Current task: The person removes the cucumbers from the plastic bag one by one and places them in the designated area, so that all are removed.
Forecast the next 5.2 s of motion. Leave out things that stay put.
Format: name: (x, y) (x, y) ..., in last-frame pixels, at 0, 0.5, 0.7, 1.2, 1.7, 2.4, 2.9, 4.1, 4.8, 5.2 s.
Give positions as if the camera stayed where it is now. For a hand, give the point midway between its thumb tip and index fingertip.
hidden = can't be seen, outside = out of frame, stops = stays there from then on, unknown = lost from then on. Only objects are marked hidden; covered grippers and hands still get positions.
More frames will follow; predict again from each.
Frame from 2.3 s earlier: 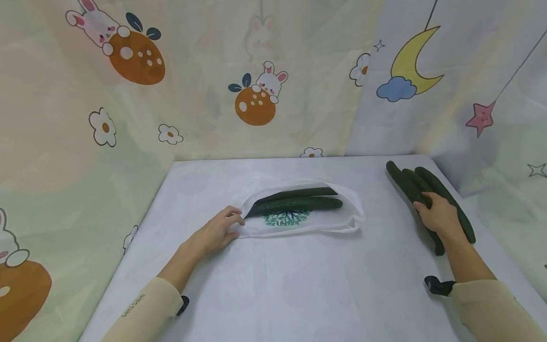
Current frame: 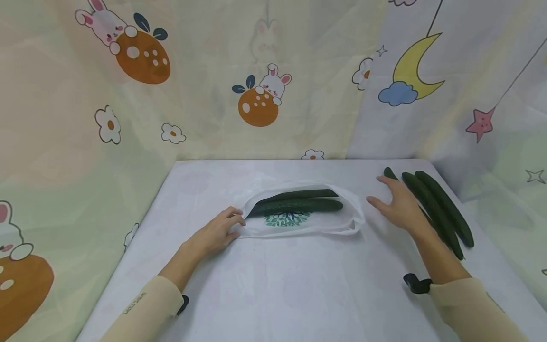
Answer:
green cucumber: (296, 205) (296, 205) (296, 205) (296, 205) (296, 205) (295, 205) (294, 205) (293, 215) stops
right hand: (378, 189) (359, 187) (352, 187) (330, 194) (313, 198) (304, 202) (300, 205) (294, 211) (294, 215) (297, 215)

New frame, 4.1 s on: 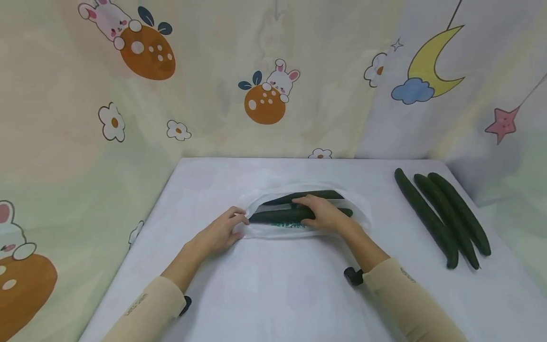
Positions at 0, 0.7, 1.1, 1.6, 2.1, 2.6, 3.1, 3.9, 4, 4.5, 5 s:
green cucumber: (298, 216) (299, 218) (301, 217) (303, 210) (300, 204) (304, 192) (310, 182) (357, 167) (362, 167) (387, 179) (405, 195)
right hand: (300, 212) (300, 217) (303, 216) (309, 212) (310, 208) (318, 200) (324, 193) (360, 175) (365, 174) (391, 180) (411, 189)

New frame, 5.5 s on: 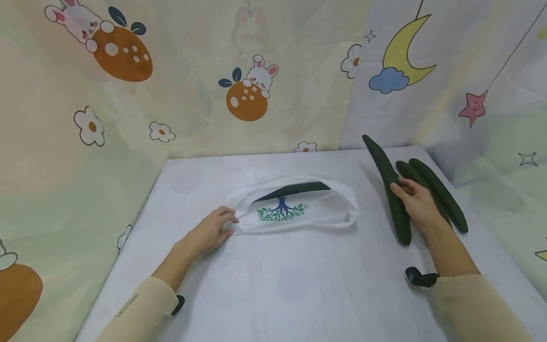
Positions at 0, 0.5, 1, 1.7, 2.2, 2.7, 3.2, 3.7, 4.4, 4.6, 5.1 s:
green cucumber: (391, 187) (397, 195) (393, 202) stops
right hand: (399, 181) (403, 186) (396, 191) (394, 184) (387, 174) (370, 175) (355, 175) (343, 175) (311, 182) (301, 185) (288, 191)

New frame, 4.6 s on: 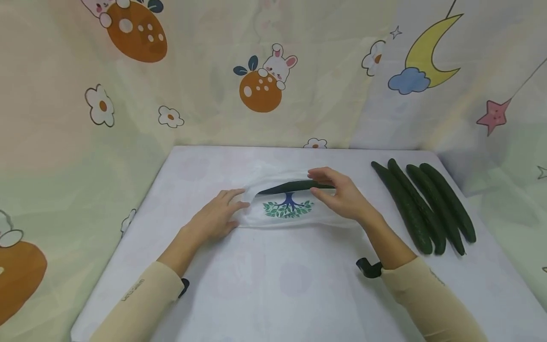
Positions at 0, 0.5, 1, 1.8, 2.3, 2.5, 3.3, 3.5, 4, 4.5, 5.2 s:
green cucumber: (300, 185) (298, 186) (298, 184) (298, 186) (295, 192) (295, 192) (294, 198) (293, 200) (283, 185) (281, 165) (287, 153)
right hand: (312, 182) (298, 187) (299, 184) (302, 184) (302, 190) (302, 193) (305, 198) (306, 200) (305, 190) (306, 180) (314, 176)

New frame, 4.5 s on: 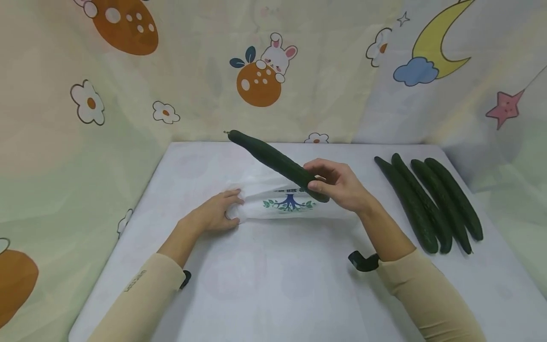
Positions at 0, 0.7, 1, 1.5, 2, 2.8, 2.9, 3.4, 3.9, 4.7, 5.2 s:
green cucumber: (281, 163) (288, 151) (313, 146) (354, 146) (374, 155) (388, 169) (390, 171) (394, 182) (391, 189) (386, 194) (385, 194)
right hand: (307, 180) (316, 176) (334, 176) (369, 171) (385, 177) (400, 184) (401, 184) (407, 189) (400, 191) (393, 192) (391, 193)

